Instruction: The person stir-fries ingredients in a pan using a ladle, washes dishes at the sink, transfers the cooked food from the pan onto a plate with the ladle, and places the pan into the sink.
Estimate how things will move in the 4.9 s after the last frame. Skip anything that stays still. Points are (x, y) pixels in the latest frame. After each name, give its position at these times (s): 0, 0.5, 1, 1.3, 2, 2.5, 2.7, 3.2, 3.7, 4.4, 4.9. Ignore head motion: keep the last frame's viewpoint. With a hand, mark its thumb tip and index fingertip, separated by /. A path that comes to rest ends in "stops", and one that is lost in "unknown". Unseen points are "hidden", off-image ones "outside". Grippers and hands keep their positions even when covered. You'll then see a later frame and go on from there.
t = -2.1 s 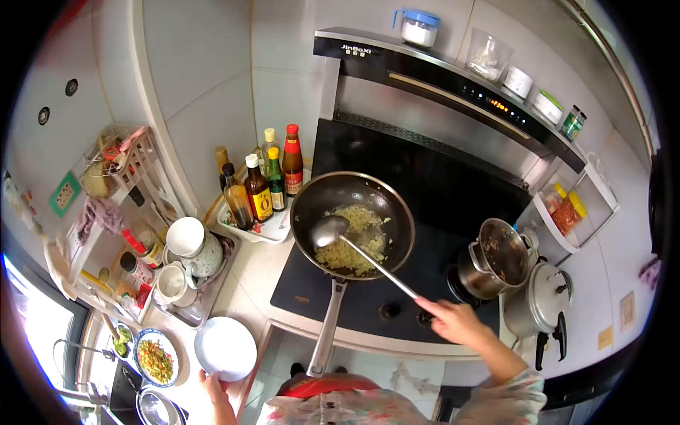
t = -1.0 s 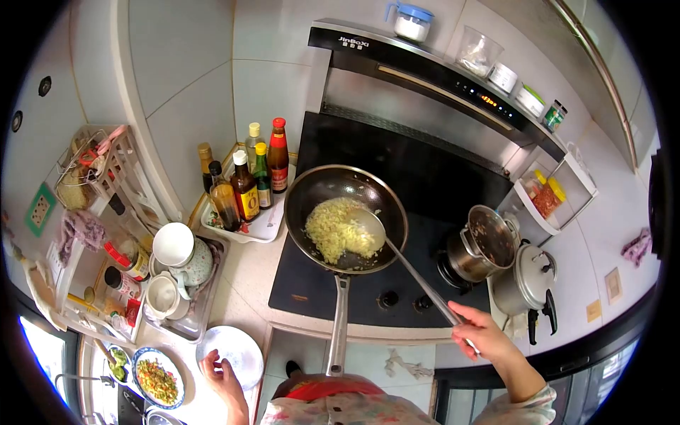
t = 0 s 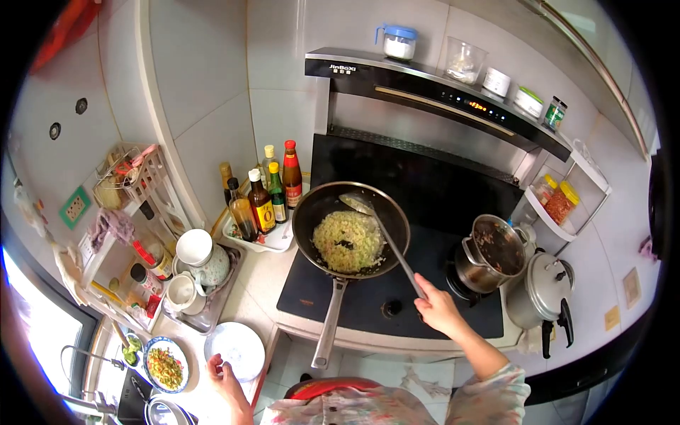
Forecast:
long steel ladle: (387, 236) (391, 267) (402, 256) (375, 256) (346, 280) (346, 280) (346, 280) (346, 280) (346, 280) (376, 249) (389, 270)
pale blue-white plate: (235, 352) (235, 352) (233, 351) (234, 359) outside (121, 424) outside outside (113, 415) (233, 333) (318, 242)
left hand: (227, 367)/(221, 358) (241, 368)/(236, 360) (234, 377)/(222, 374) (235, 384)/(219, 379) outside outside outside outside outside (215, 356)/(211, 337) (272, 254)/(271, 239)
right hand: (420, 301)/(418, 275) (454, 342)/(447, 314) (436, 315)/(435, 289) (424, 311)/(423, 291) (135, 390)/(126, 377) (124, 380)/(117, 375) (125, 379)/(118, 372) (126, 378)/(123, 373) (114, 371)/(111, 369) (416, 313)/(416, 287) (449, 319)/(440, 300)

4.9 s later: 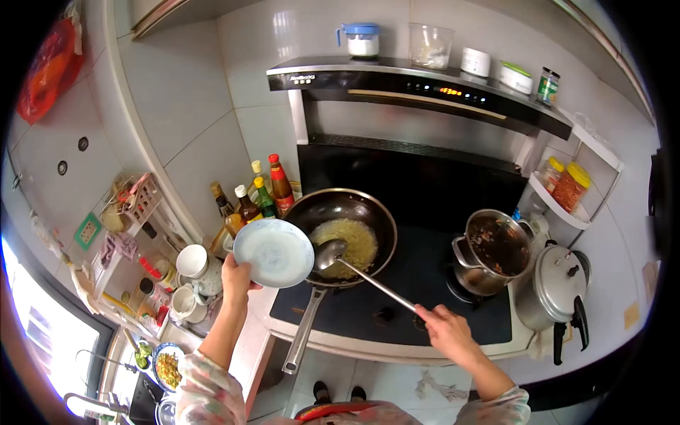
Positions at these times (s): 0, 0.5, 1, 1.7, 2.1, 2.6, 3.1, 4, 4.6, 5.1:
long steel ladle: (367, 277) (389, 265) (368, 267) (366, 263) (380, 263) (369, 243) (360, 287) (374, 276) (368, 287) (369, 284)
pale blue-white plate: (273, 253) (316, 212) (239, 269) (234, 355) (227, 348) stops
left hand: (247, 265)/(248, 251) (289, 226)/(295, 200) (218, 292)/(210, 278) (231, 377)/(223, 370) (213, 372)/(207, 369) outside/(151, 419) outside/(139, 424) (250, 348)/(251, 346) (310, 255)/(310, 252) (320, 250)/(318, 250)
right hand: (431, 329)/(419, 308) (425, 318)/(423, 296) (427, 334)/(421, 312) (425, 327)/(416, 300) (426, 335)/(422, 308) (399, 313)/(402, 286) (422, 361)/(417, 331) (403, 340)/(404, 311) (413, 379)/(412, 346) (413, 378)/(413, 343)

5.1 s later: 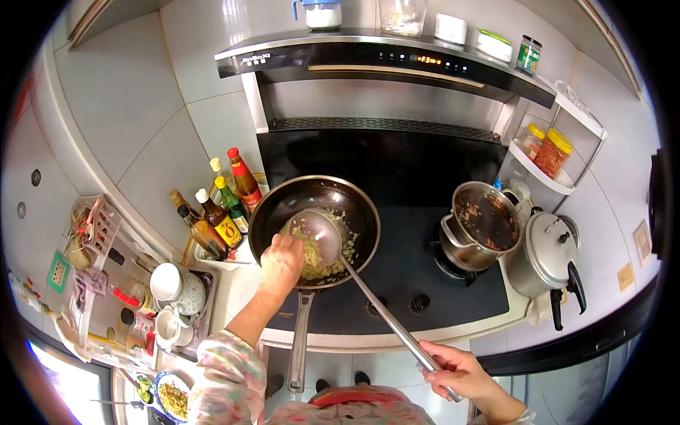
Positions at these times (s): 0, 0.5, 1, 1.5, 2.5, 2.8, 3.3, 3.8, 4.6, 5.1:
long steel ladle: (363, 287) (372, 272) (343, 239) (338, 285) (358, 299) (362, 266) (352, 237) (348, 240) (343, 244) (351, 260)
left hand: (300, 251)/(298, 252) (309, 271)/(311, 266) (272, 422)/(286, 407) (258, 354)/(261, 351) (301, 347)/(303, 329) (290, 345)/(294, 333) (186, 354)/(180, 355) (159, 333)/(157, 331) (156, 334)/(156, 333) (145, 334)/(145, 335)
right hand: (429, 380)/(422, 343) (428, 359)/(422, 324) (386, 304)/(382, 277) (418, 358)/(408, 329) (432, 365)/(420, 334) (417, 340)/(410, 312) (415, 326)/(409, 296) (404, 313)/(399, 284) (396, 319)/(392, 287) (392, 327)/(389, 293)

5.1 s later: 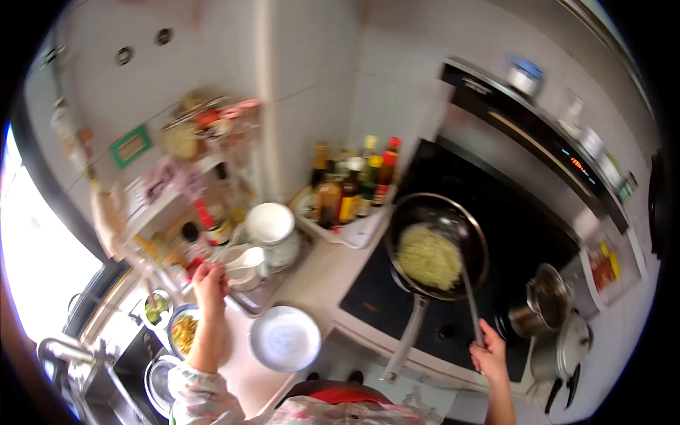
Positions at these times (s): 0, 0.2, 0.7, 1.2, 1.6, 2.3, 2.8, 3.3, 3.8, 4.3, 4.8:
long steel ladle: (467, 285) (476, 281) (490, 286) (487, 283) (488, 281) (489, 284) (473, 295) (474, 279) (478, 270) (478, 302) (494, 285)
small white spoon: (245, 260) (330, 249) (434, 244) (442, 238) (434, 237) (430, 238) (310, 261) (236, 272) (246, 279) hidden hidden
left hand: (221, 265)/(221, 266) (295, 255)/(294, 253) (410, 242)/(410, 242) (417, 237)/(418, 237) (409, 235)/(410, 235) (405, 238)/(406, 237) (280, 273)/(279, 275) (227, 275)/(224, 273) (282, 302)/(273, 291) (350, 332)/(350, 323) (406, 337)/(403, 331)
right hand: (473, 350)/(482, 322) (481, 359)/(489, 332) (499, 380)/(509, 355) (501, 374)/(509, 348) (500, 371)/(509, 345) (501, 370)/(508, 344) (500, 371)/(503, 341) (481, 344)/(487, 321) (487, 337)/(492, 312) (505, 381)/(508, 355) (493, 360)/(500, 337)

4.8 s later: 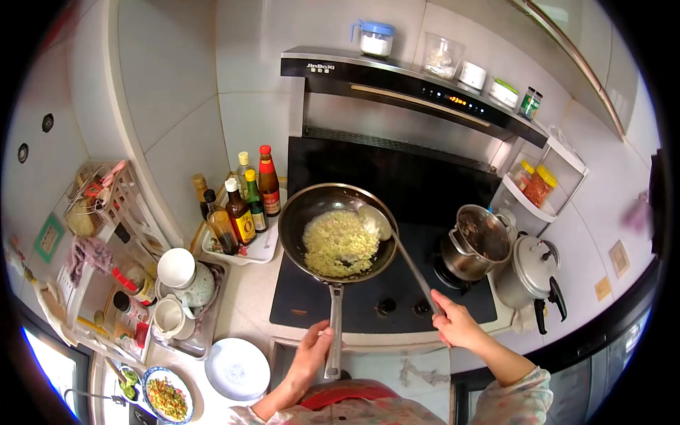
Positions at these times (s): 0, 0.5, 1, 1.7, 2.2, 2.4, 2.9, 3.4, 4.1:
long steel ladle: (402, 250) (383, 258) (380, 254) (385, 285) (393, 261) (391, 238) (372, 258) (372, 265) (394, 269)
right hand: (435, 321)/(434, 296) (418, 305)/(413, 283) (431, 318)/(425, 290) (456, 339)/(440, 313) (442, 317)/(434, 291) (416, 300)/(415, 273) (425, 318)/(415, 289) (441, 321)/(424, 295) (446, 330)/(438, 303)

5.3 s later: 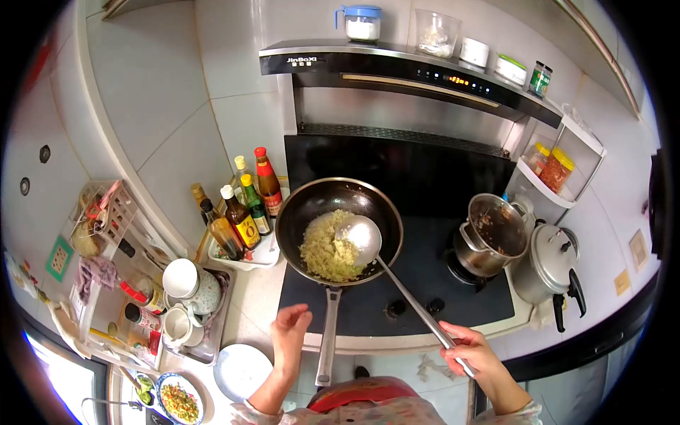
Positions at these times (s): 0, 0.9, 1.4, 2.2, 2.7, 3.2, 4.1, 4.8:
long steel ladle: (399, 285) (399, 278) (402, 274) (385, 231) (368, 278) (359, 242) (404, 238) (386, 270)
dark wok with steel handle: (339, 232) (339, 232) (339, 232) (339, 232) (339, 232) (339, 232) (342, 235) (365, 234)
left hand: (308, 314)/(305, 309) (341, 259)/(347, 255) (346, 254)/(347, 251) (365, 424)/(390, 413) (257, 329)/(259, 331) (246, 351)/(250, 355) (310, 368)/(315, 373) (401, 316)/(402, 300)
right hand: (447, 354)/(442, 324) (456, 366)/(449, 330) (458, 360)/(450, 324) (427, 303)/(425, 276) (448, 357)/(437, 326) (403, 309)/(393, 281) (437, 305)/(434, 276) (457, 302)/(438, 288)

